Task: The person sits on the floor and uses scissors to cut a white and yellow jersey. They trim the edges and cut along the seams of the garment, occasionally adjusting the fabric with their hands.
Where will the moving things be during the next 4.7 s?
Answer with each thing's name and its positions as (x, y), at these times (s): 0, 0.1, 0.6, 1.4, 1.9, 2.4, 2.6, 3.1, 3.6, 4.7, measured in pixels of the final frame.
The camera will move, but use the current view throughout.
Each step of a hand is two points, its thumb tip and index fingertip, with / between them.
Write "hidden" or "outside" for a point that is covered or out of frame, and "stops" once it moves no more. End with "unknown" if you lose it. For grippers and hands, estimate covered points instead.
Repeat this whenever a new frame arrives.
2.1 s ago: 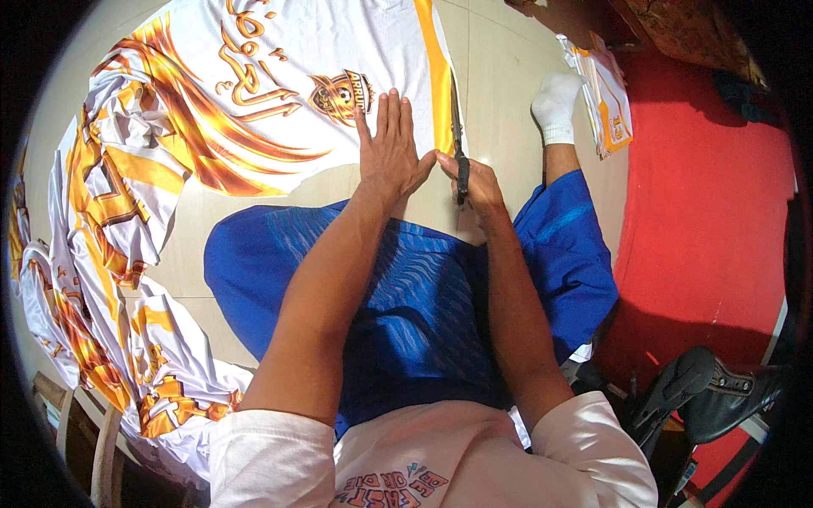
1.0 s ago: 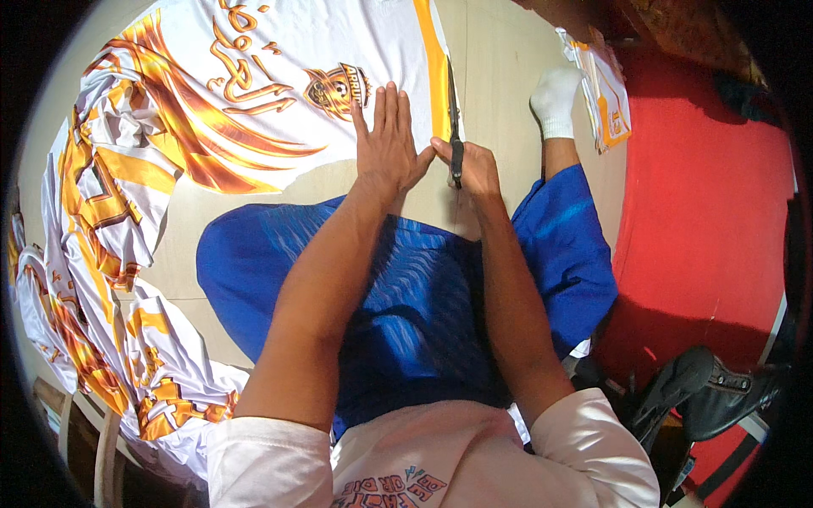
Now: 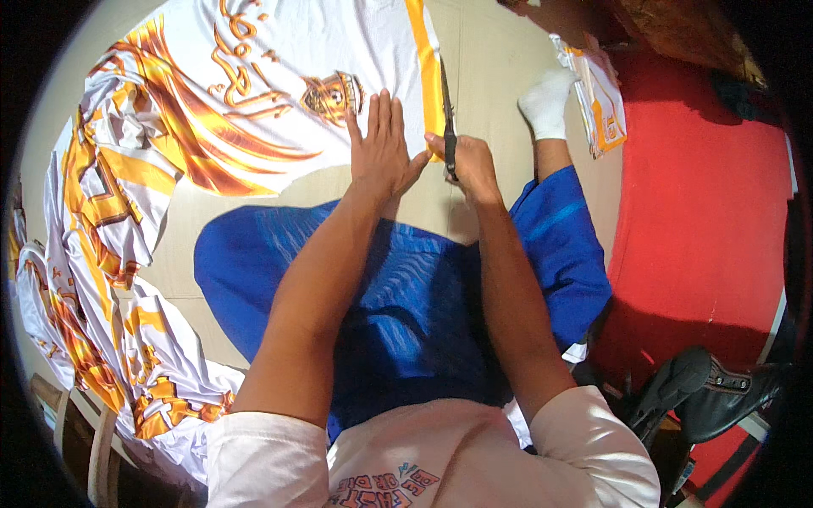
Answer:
black metal scissors: (448, 124) (459, 128) (507, 197) (486, 213) (483, 183) (475, 172) (474, 171) (472, 166) (470, 168) (465, 163)
thin white fabric strip: hidden hidden (480, 128) (490, 142) stops
left hand: (428, 150)/(393, 99) (428, 152)/(394, 100) (415, 207)/(389, 147) (425, 147)/(386, 100) stops
right hand: (429, 136)/(443, 158) (441, 132)/(453, 158) (501, 205)/(501, 231) (479, 237)/(487, 246) (479, 209)/(489, 214) (470, 199)/(484, 206) (468, 199)/(482, 206) (465, 195)/(481, 202) (460, 196)/(479, 204) (453, 188)/(467, 200)

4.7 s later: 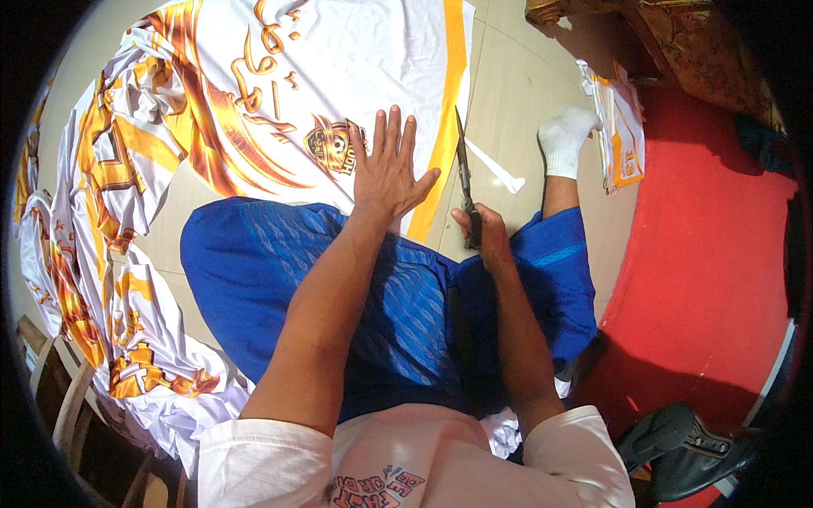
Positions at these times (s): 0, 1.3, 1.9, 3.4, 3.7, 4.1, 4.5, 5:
black metal scissors: (466, 188) (464, 190) (461, 181) (460, 164) (456, 163) (456, 151) (456, 148) (457, 140)
right hand: (450, 211)/(463, 225) (446, 207)/(457, 226) (444, 200)/(456, 220) (442, 178)/(450, 202) (434, 176)/(445, 198) (438, 163)/(443, 187) (436, 161)/(442, 186) (442, 151)/(437, 173)

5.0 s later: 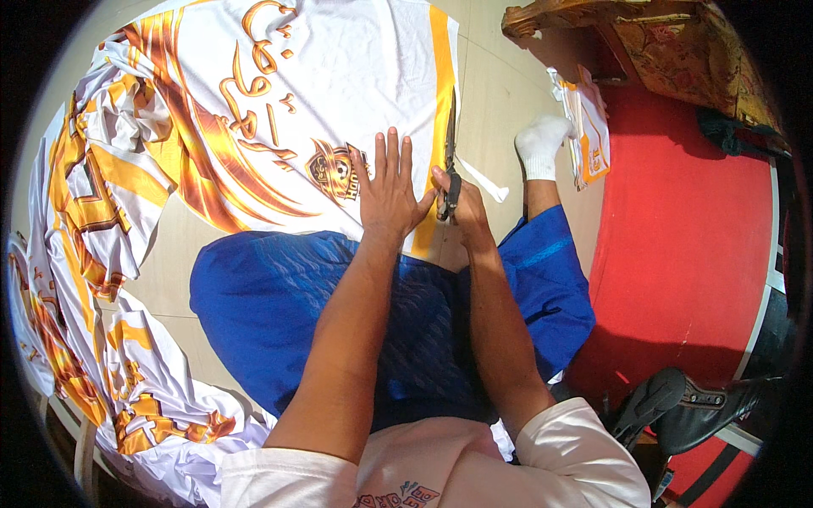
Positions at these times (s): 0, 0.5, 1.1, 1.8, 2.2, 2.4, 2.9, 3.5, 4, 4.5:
black metal scissors: (451, 160) (448, 159) (449, 149) (448, 148) (450, 139) (448, 140) (445, 140) (448, 135) (446, 138) (448, 131)
right hand: (438, 172)/(433, 192) (429, 169)/(434, 192) (431, 154)/(433, 178) (429, 158)/(439, 180) (433, 145)/(439, 169) (430, 146)/(437, 167) (426, 144)/(433, 165) (428, 143)/(438, 168) (424, 142)/(432, 166) (434, 132)/(432, 159)

